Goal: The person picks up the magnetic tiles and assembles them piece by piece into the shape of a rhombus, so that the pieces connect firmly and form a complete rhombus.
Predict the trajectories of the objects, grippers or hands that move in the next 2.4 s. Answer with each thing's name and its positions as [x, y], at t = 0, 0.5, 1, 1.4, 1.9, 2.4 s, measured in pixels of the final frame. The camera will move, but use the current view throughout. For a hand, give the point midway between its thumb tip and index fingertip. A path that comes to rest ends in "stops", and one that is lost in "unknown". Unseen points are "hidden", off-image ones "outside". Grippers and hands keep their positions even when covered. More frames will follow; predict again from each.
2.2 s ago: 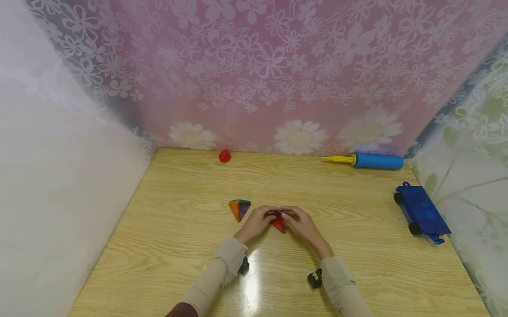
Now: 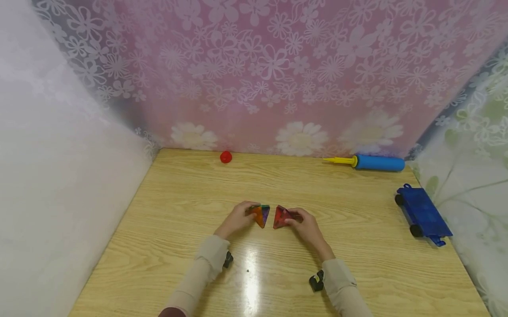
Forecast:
orange, purple and green magnetic tile pyramid: [261, 214] [269, 216] [269, 216] [269, 216] [271, 215] [272, 213]
left hand: [264, 209] [273, 212] [276, 211] [276, 211] [278, 210] [279, 208]

